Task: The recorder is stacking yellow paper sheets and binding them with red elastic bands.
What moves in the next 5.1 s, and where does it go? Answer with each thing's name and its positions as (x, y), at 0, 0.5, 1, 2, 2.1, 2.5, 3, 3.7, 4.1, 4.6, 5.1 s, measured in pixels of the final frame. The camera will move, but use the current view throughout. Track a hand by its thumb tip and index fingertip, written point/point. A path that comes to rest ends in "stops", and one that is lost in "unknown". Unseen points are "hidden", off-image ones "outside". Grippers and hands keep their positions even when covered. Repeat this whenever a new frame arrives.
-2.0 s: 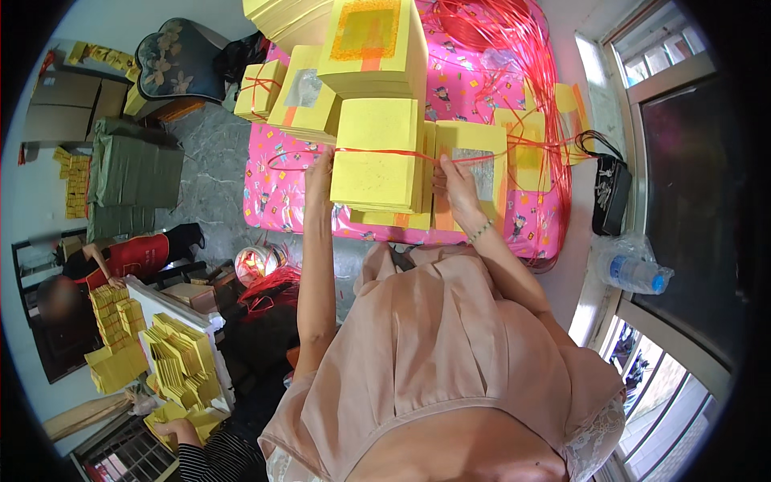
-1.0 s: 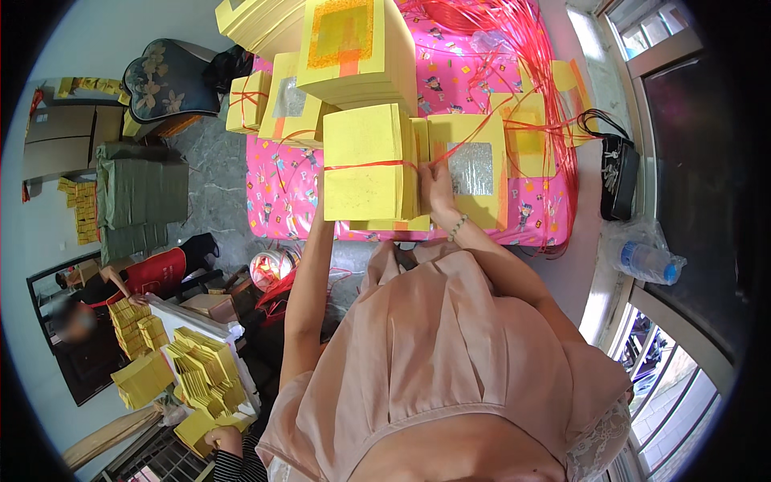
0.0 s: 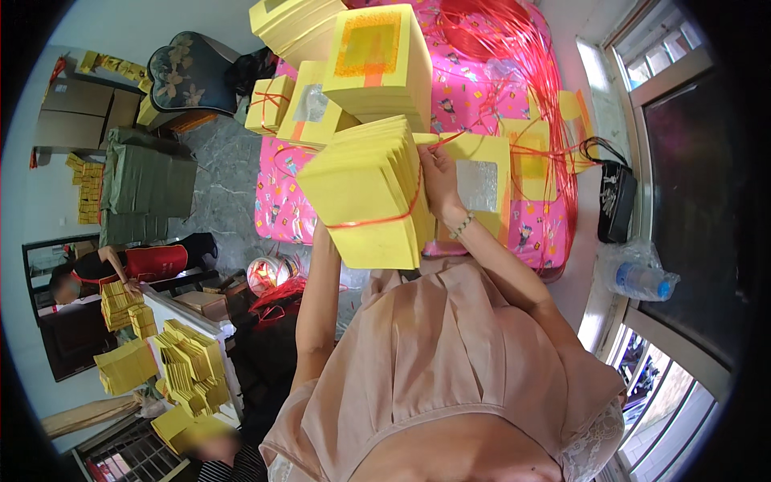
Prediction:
stack of folded yellow paper: (365, 193) (397, 168) (396, 176) (379, 144) (380, 143) (370, 152) (391, 165) (401, 170) (400, 172) (399, 174) (393, 175)
red plastic ribbon: (379, 221) (294, 116) (330, 163) (400, 138) (402, 139) (395, 157) (411, 172) (404, 152) (403, 158) (393, 169) (388, 170)
left hand: (344, 161)/(355, 155) (319, 124)/(331, 111) (352, 170)/(357, 157) (392, 159)/(396, 141) (394, 160)/(397, 140) (402, 166)/(408, 148) (403, 150)/(407, 142) (382, 170)/(385, 164) (378, 170)/(381, 164) (373, 164)/(375, 159) (353, 124)/(355, 130)
right hand: (421, 146)/(411, 148) (411, 101)/(405, 106) (389, 133)/(391, 139) (400, 157)/(402, 154) (400, 160)/(402, 157) (385, 188)/(383, 180) (411, 130)/(413, 130) (421, 124)/(427, 128) (446, 141)/(450, 141) (451, 210)/(440, 216) (441, 207)/(437, 213)

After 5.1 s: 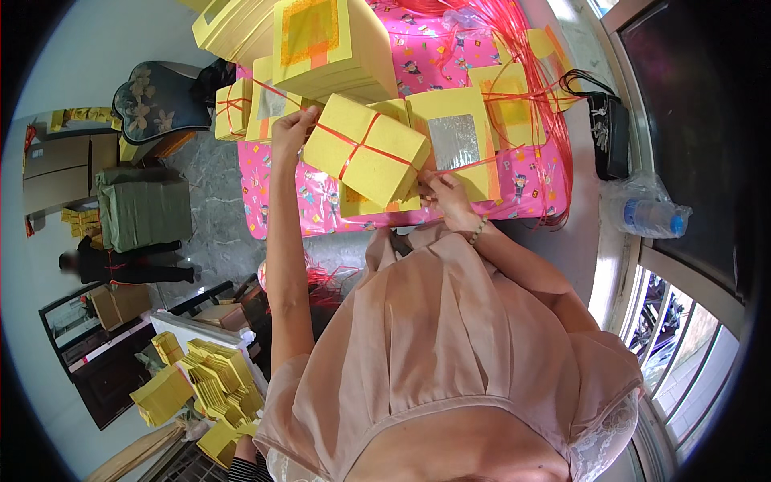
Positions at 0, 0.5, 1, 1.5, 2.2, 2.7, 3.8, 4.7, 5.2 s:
stack of folded yellow paper: (366, 149) (364, 151) (357, 130) (366, 142) (369, 141) (355, 147) (357, 146) (361, 143) (367, 143)
red plastic ribbon: (360, 146) (349, 148) (353, 124) (363, 141) (414, 124) (340, 152) (403, 116) (390, 125) (391, 128)
left hand: (313, 109)/(318, 115) (314, 123)/(321, 121) (289, 145)/(302, 137) (302, 170)/(311, 162) (372, 126)/(371, 123) (406, 116)/(402, 108) (397, 118)/(406, 109) (384, 128)/(389, 120) (389, 131)/(394, 130)
right hand: (423, 172)/(421, 178) (428, 165)/(423, 166) (420, 93)/(412, 90) (422, 113)/(418, 114) (402, 110)/(397, 102) (397, 106)/(391, 100) (413, 99)/(417, 109) (422, 115)/(437, 117) (422, 114)/(433, 119)

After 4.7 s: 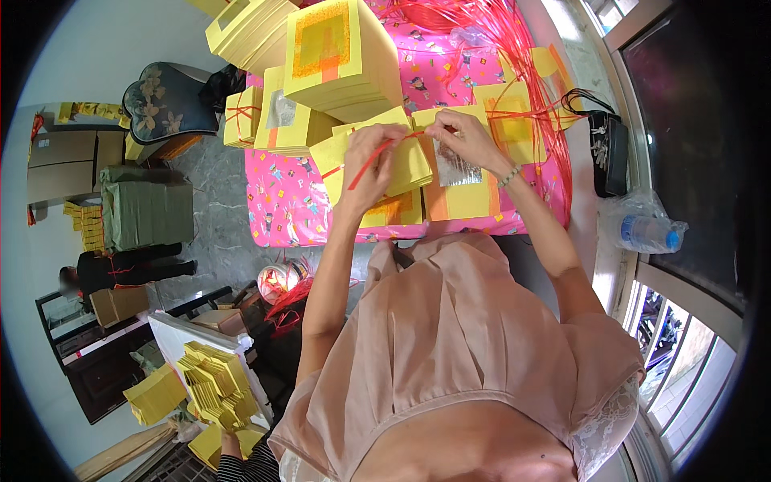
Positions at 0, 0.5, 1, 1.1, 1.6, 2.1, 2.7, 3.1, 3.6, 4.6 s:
red plastic ribbon: (398, 140) (398, 143) (421, 117) (422, 123) (422, 120) (419, 128) (421, 144) (413, 137) (412, 137) (371, 148)
left hand: (392, 143)/(397, 135) (396, 146)/(401, 145) (404, 122)/(408, 124) (415, 124)/(418, 125) (428, 134)/(424, 137) (423, 133)/(425, 129) (412, 139)/(415, 131) (411, 136)/(416, 128) (399, 147)/(398, 140) (329, 158)/(339, 153)
right hand: (429, 131)/(443, 134) (428, 130)/(439, 135) (436, 130)/(447, 123) (426, 132)/(438, 123) (418, 112)/(428, 106) (446, 148)/(452, 147) (424, 138)/(418, 135) (420, 130)/(415, 131) (432, 132)/(437, 127) (417, 122)/(397, 126)

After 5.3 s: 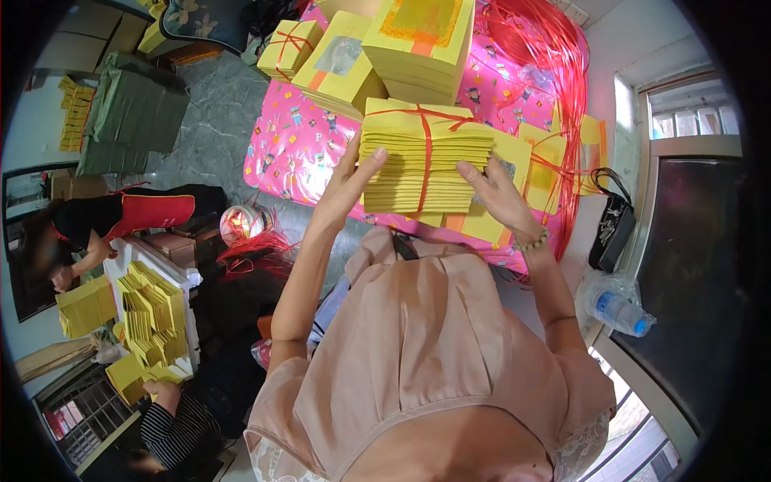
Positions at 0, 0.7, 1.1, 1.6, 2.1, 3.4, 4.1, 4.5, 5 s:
stack of folded yellow paper: (424, 154) (411, 142) (411, 144) (411, 143) (412, 144) (410, 141) (363, 139) (341, 184) (327, 198)
red plastic ribbon: (423, 117) (412, 137) (411, 139) (411, 139) (412, 141) (410, 136) (350, 120) (331, 186) (334, 234)
left hand: (381, 146)/(371, 128) (386, 124)/(373, 122) (392, 128)/(374, 122) (392, 135)/(370, 118) (377, 142)/(370, 129) (349, 135)/(364, 129) (259, 161)/(315, 125) unknown
right hand: (458, 163)/(458, 142) (431, 140)/(467, 107) (429, 147)/(466, 110) (449, 116)/(458, 102) (455, 135)/(462, 116) (444, 148)/(458, 128) (416, 197)/(429, 149) (409, 219)/(373, 202) (364, 245)/(381, 143)

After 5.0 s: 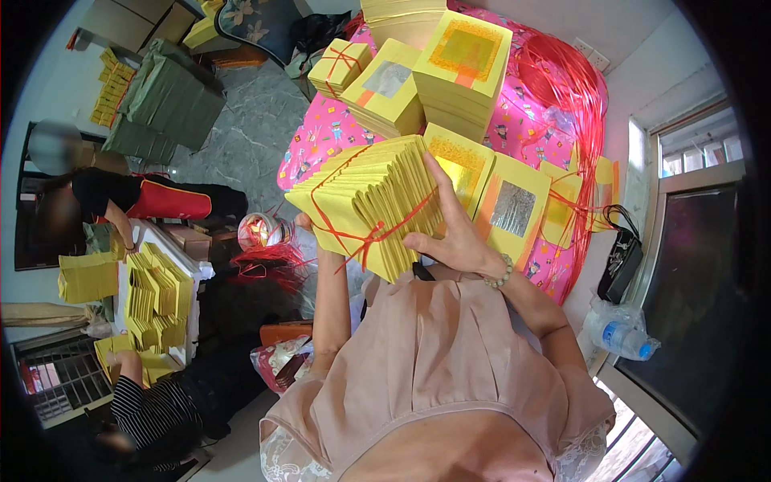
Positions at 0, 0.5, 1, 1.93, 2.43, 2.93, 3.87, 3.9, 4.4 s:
stack of folded yellow paper: (367, 202) (336, 172) (342, 174) (353, 164) (351, 165) (349, 167) (316, 180) (316, 178) (338, 163)
red plastic ribbon: (369, 236) (323, 179) (337, 177) (351, 163) (350, 165) (350, 164) (304, 170) (304, 169) (335, 158)
left hand: (305, 215)/(332, 178) (308, 196)/(324, 179) (317, 188)/(328, 187) (343, 151)/(332, 147) (343, 149)/(339, 151) (357, 164)/(336, 144) (308, 181)/(296, 187) (308, 182)/(293, 186) (334, 186)/(304, 186)
right hand: (403, 242)/(428, 155) (344, 175)/(366, 127) (351, 174)/(360, 140) (357, 152)/(368, 137) (355, 157)/(368, 140) (355, 154)/(367, 139) (344, 159)/(344, 165) (342, 160)/(340, 168) (389, 133)/(388, 137)

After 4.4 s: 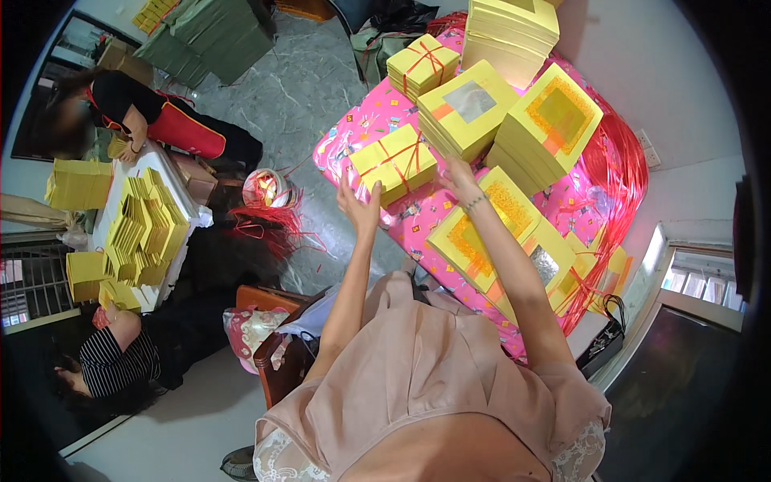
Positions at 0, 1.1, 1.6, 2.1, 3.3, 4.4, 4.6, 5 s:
stack of folded yellow paper: (393, 165) (373, 98) (385, 97) stops
red plastic ribbon: (392, 159) (371, 93) (384, 91) stops
yellow sheets with gold foil: (488, 222) (488, 222) (488, 222) (491, 229) (492, 226) (500, 212) (502, 206) (501, 205)
left hand: (375, 183)/(342, 171) (353, 111)/(356, 114) (427, 206)/(426, 190) (448, 261)/(456, 251) (454, 250)/(450, 243) (478, 250)/(500, 235) (490, 251)/(509, 226) (491, 251)/(509, 224)
right hand: (447, 150)/(443, 152) (518, 267)/(515, 258) (477, 288)/(489, 274) (471, 283)/(480, 274) (477, 269)/(479, 272) (517, 227)/(519, 226) (524, 209)/(528, 208) (514, 197)/(521, 188)

